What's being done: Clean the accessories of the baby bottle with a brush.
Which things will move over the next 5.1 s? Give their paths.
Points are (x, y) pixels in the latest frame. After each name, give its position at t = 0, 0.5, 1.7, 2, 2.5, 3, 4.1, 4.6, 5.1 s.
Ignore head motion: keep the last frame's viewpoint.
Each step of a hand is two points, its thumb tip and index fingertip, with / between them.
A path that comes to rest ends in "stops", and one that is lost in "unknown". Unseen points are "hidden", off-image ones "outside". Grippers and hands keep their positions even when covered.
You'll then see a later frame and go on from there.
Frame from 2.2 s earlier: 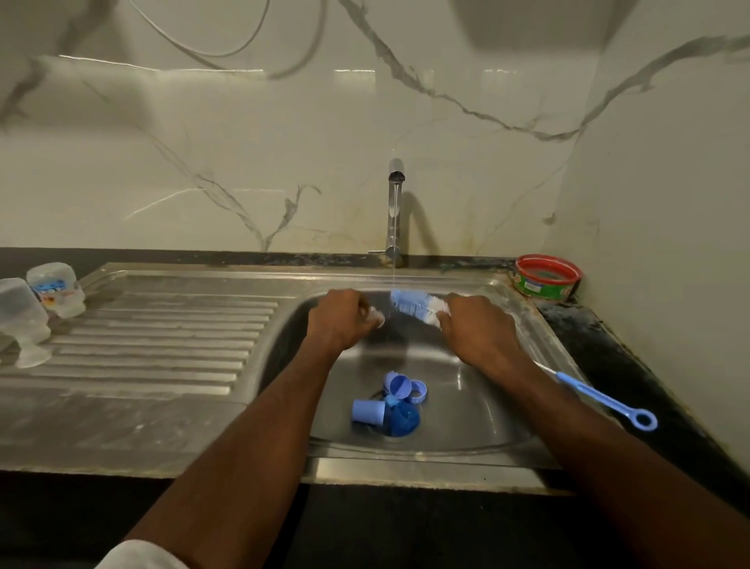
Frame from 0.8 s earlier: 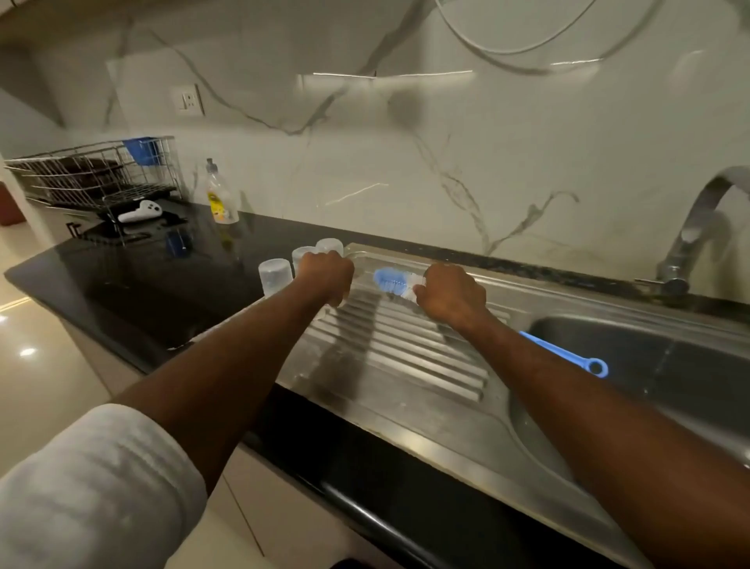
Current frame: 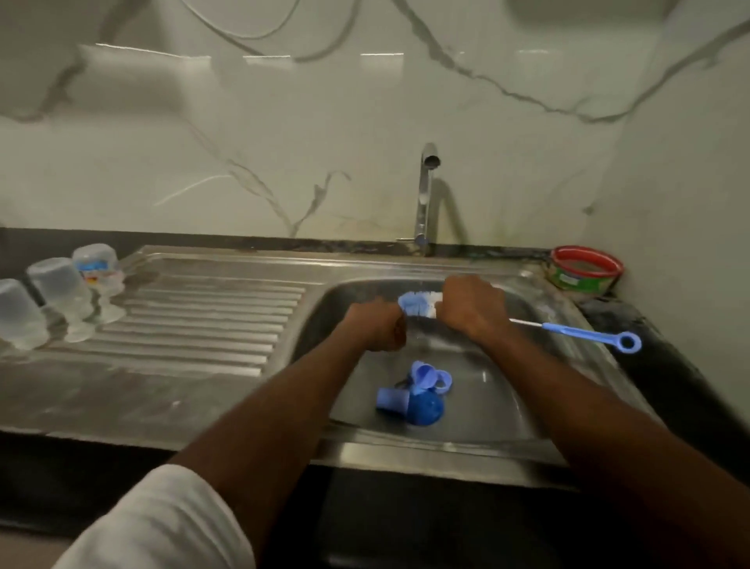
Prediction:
blue and white bottle brush: (431, 305) (453, 307) (450, 307) (447, 308) (453, 305) (454, 304) (470, 295) (471, 298) (480, 298)
dark blue dome cap: (425, 407) (425, 407) (425, 407) (429, 407) (431, 400) hidden (399, 362) stops
light blue cylindrical cap: (421, 372) (445, 346) stops
light blue screw ring: (428, 379) (435, 357) (432, 360) (431, 361) (431, 361) (431, 358) (457, 383) stops
left hand: (399, 339)/(397, 333) (423, 345)/(414, 349) (449, 385)/(424, 375) (413, 415)/(429, 383) (410, 389)/(422, 382) (416, 364)/(422, 324) (427, 292)/(423, 279) (430, 286)/(422, 269) (417, 269)/(427, 272)
right hand: (441, 302)/(447, 295) (465, 308)/(467, 303) (462, 305)/(467, 303) (457, 307)/(462, 304) (461, 303)/(469, 301) (460, 301)/(472, 297) (480, 297)/(489, 293) (483, 297)/(490, 292) (490, 296)/(501, 293)

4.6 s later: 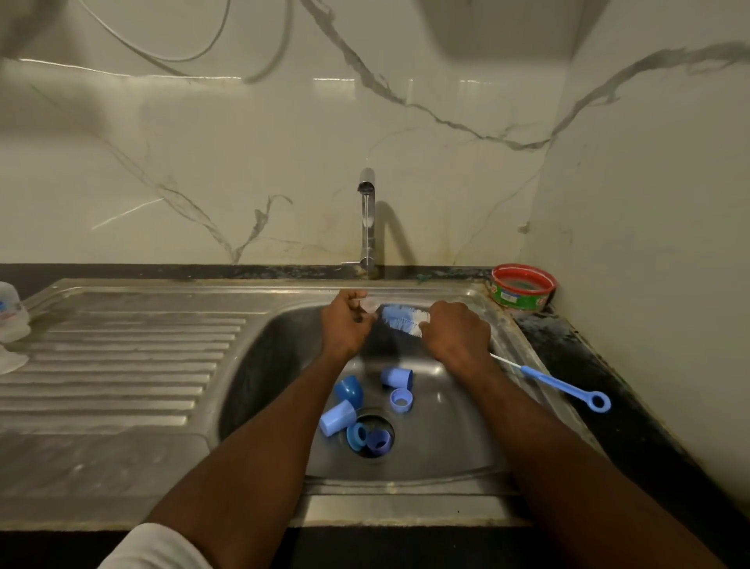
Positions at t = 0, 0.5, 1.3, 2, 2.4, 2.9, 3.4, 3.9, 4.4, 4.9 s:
blue and white bottle brush: (416, 321) (425, 322) (421, 300) (409, 311) (404, 309) (407, 314) (407, 316) (404, 311) (399, 310) (409, 309)
left hand: (376, 311)/(368, 294) (363, 294)/(373, 296) (368, 306)/(363, 289) (369, 314)/(373, 305) (371, 312)/(371, 303) (370, 316)/(369, 302) (364, 318)/(367, 301) (366, 309)/(367, 297) stops
right hand: (427, 320)/(435, 314) (434, 319)/(445, 315) (427, 300)/(440, 294) (418, 306)/(431, 306) (403, 315)/(416, 295) (399, 321)/(422, 301) (415, 310)/(426, 328) (414, 307)/(423, 306) (414, 314)/(415, 303) (410, 326)/(422, 295)

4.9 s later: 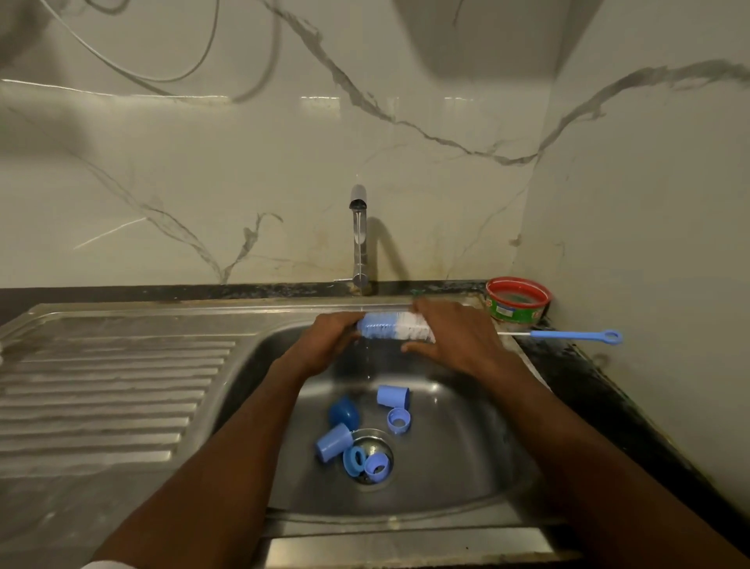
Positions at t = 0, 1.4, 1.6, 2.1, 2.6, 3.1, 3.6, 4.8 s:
blue and white bottle brush: (404, 326) (433, 327) (433, 323) (405, 307) (391, 308) (399, 298) (393, 297) (383, 303)
clear silicone bottle nipple: hidden (360, 330) (365, 321) (357, 326) (356, 332) (360, 310) (357, 307) hidden
left hand: (361, 331)/(367, 317) (364, 332)/(365, 325) (360, 309)/(359, 319) (356, 313)/(360, 321) (357, 319)/(355, 324) (358, 311)/(356, 316) (351, 310)/(354, 316) (366, 313)/(376, 314)
right hand: (406, 344)/(417, 312) (441, 336)/(454, 339) (443, 326)/(451, 326) (419, 317)/(422, 319) (406, 325)/(411, 311) (419, 318)/(418, 298) (409, 323)/(415, 298) (398, 318)/(401, 303)

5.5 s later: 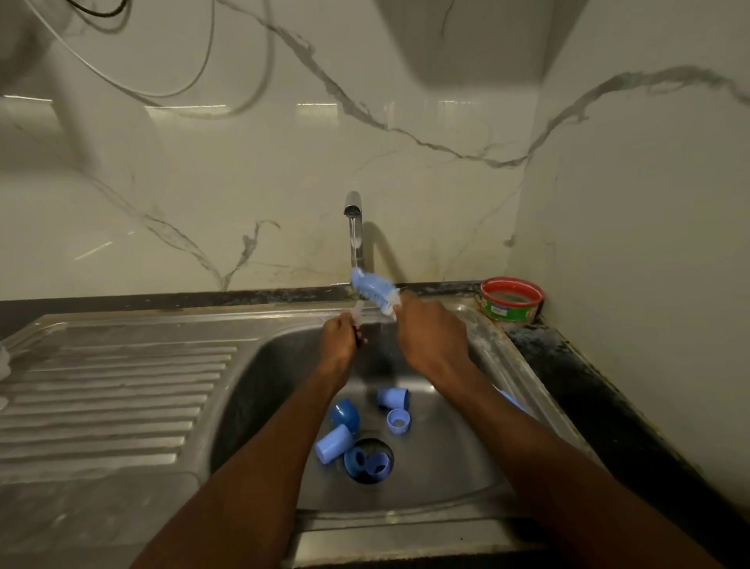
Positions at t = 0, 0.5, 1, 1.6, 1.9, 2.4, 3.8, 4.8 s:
blue and white bottle brush: (388, 299) (387, 307) (381, 309) (382, 300) (397, 293) (392, 289) (379, 297) (408, 303)
clear silicone bottle nipple: (356, 313) (363, 311) (364, 310) (366, 310) (367, 302) (359, 307) (352, 308) (363, 316)
left hand: (349, 311)/(364, 322) (362, 311)/(368, 313) (362, 311)/(367, 311) (360, 304)/(370, 305) (362, 299)/(373, 301) (353, 304)/(363, 305) (348, 306)/(357, 313) (356, 309)/(362, 312)
right hand: (405, 313)/(407, 302) (405, 323)/(407, 309) (397, 327)/(398, 313) (394, 307)/(399, 303) (408, 301)/(414, 298) (405, 306)/(408, 294) (393, 315)/(400, 298) (426, 316)/(425, 306)

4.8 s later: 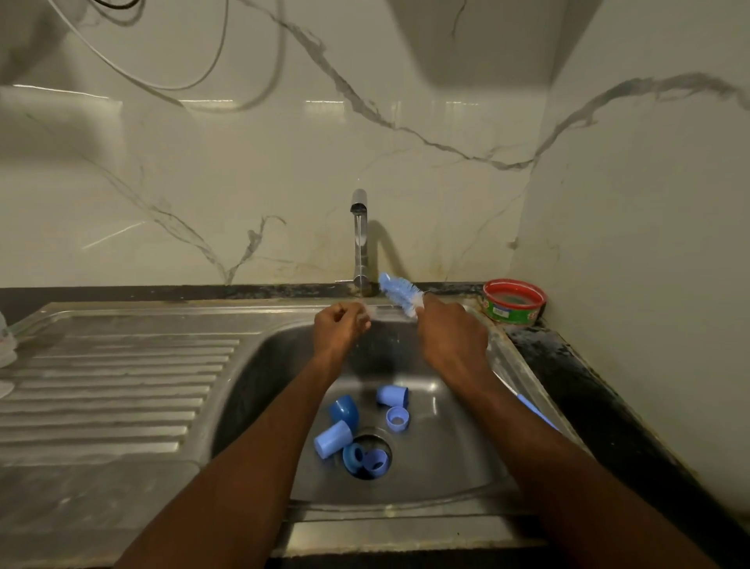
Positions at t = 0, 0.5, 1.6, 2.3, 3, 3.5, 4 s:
blue and white bottle brush: (411, 302) (412, 311) (411, 352) (400, 365) (351, 343) (113, 312) (93, 334)
clear silicone bottle nipple: (366, 313) (356, 311) (359, 357) (343, 362) (305, 350) hidden hidden
left hand: (359, 306)/(364, 309) (370, 315)/(355, 303) (363, 355)/(355, 361) (350, 360)/(339, 358) (304, 347)/(294, 347) (36, 340)/(38, 326) (18, 347)/(23, 328)
right hand: (428, 316)/(427, 305) (429, 323)/(429, 313) (417, 352)/(424, 347) (402, 360)/(414, 355) (350, 340)/(343, 338) (106, 316)/(139, 311) (86, 338)/(113, 337)

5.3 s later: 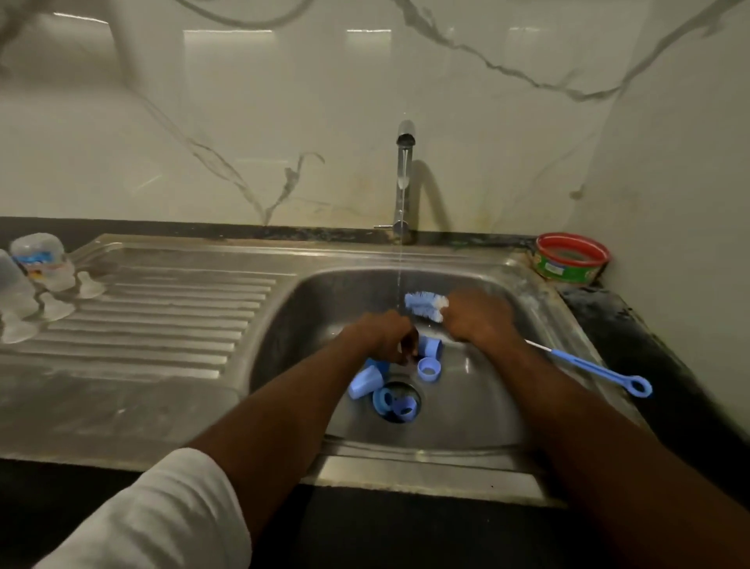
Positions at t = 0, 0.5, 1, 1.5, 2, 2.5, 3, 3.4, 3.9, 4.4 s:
blue and white bottle brush: (437, 307) (437, 312) (443, 303) (451, 282) (412, 253) (415, 242) (410, 250) (412, 253) (422, 239) (419, 245)
teal-blue screw ring: (382, 401) (380, 402) (394, 333) (407, 265) hidden hidden hidden hidden (402, 248) (400, 252)
left hand: (402, 363)/(409, 355) (402, 409)/(405, 396) (394, 376)/(409, 356) (422, 267)/(409, 258) (404, 255)/(412, 255) (408, 253)/(417, 252) (395, 254)/(395, 250) (401, 256)/(400, 254) (395, 256)/(408, 251) (394, 254)/(407, 247)
right hand: (442, 309)/(449, 306) (457, 323)/(454, 317) (457, 308)/(458, 303) (465, 290)/(467, 285) (433, 270)/(435, 252) (432, 260)/(434, 241) (427, 264)/(431, 252) (429, 276)/(431, 253) (448, 264)/(446, 240) (437, 254)/(441, 244)

